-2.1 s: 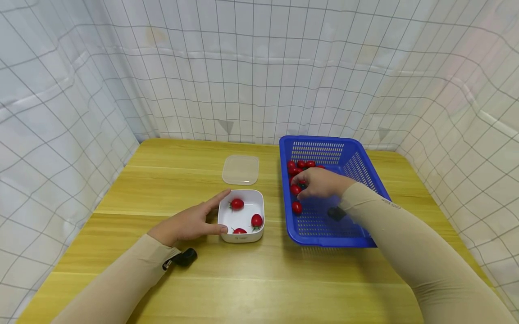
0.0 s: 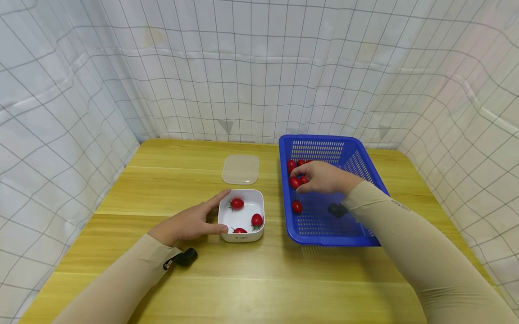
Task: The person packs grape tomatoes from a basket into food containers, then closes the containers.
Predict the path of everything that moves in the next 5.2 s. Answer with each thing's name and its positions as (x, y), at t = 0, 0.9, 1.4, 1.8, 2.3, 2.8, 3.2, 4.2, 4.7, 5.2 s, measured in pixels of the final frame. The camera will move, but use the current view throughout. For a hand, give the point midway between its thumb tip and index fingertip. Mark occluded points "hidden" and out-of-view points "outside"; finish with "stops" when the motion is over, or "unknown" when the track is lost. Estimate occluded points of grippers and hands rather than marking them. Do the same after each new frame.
red grape tomato: (294, 182) (295, 183) (295, 185) (295, 184) (294, 183) (294, 182) (294, 180) (278, 182) (249, 190) (238, 214)
right hand: (286, 187) (286, 188) (285, 189) (285, 189) (285, 188) (286, 188) (285, 186) (268, 187) (239, 194) (233, 189)

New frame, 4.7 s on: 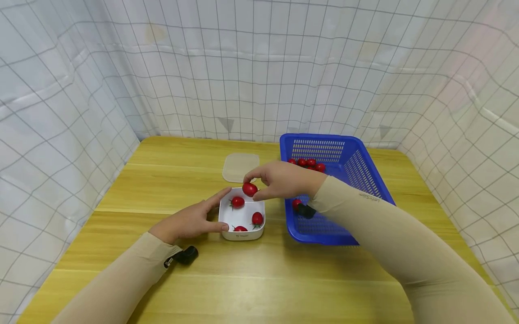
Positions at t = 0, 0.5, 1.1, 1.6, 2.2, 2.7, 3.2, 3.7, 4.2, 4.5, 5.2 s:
red grape tomato: (250, 189) (239, 212) stops
right hand: (240, 193) (235, 187) (292, 185) (292, 202) (288, 206) stops

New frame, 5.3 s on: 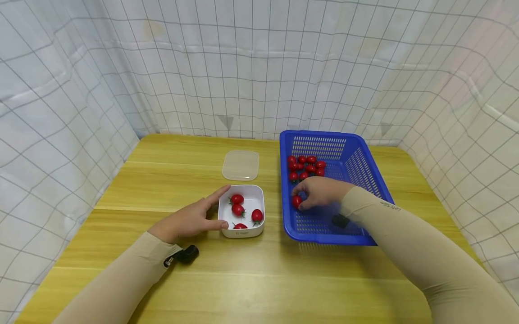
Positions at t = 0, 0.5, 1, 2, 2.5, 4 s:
red grape tomato: (298, 202) (299, 202) (299, 199) (301, 193) (299, 190) (296, 185)
right hand: (288, 203) (289, 204) (289, 202) (291, 195) (290, 193) (286, 190)

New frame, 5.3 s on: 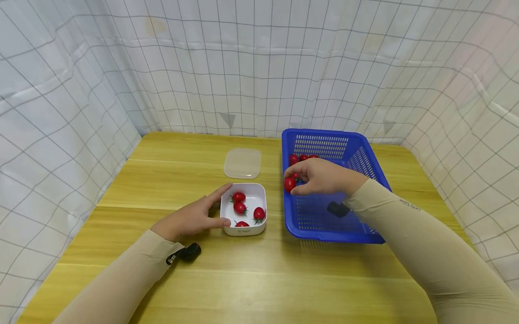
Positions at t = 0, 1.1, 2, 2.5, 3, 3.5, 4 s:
red grape tomato: (289, 184) (285, 185) (282, 187) (281, 187) (280, 187) stops
right hand: (280, 187) (275, 190) (272, 191) stops

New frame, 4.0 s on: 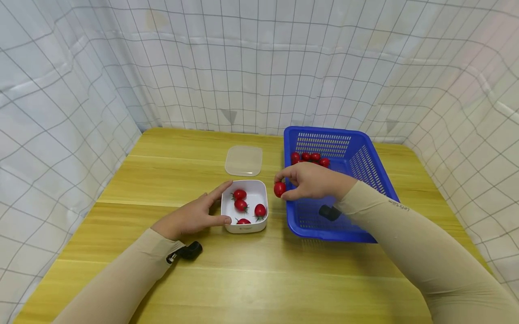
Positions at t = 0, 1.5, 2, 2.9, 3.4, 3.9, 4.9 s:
red grape tomato: (280, 189) (278, 190) (277, 190) (274, 188) (260, 186) (248, 213) (248, 213)
right hand: (270, 191) (268, 192) (268, 193) (264, 191) (251, 189) (253, 173) (298, 160)

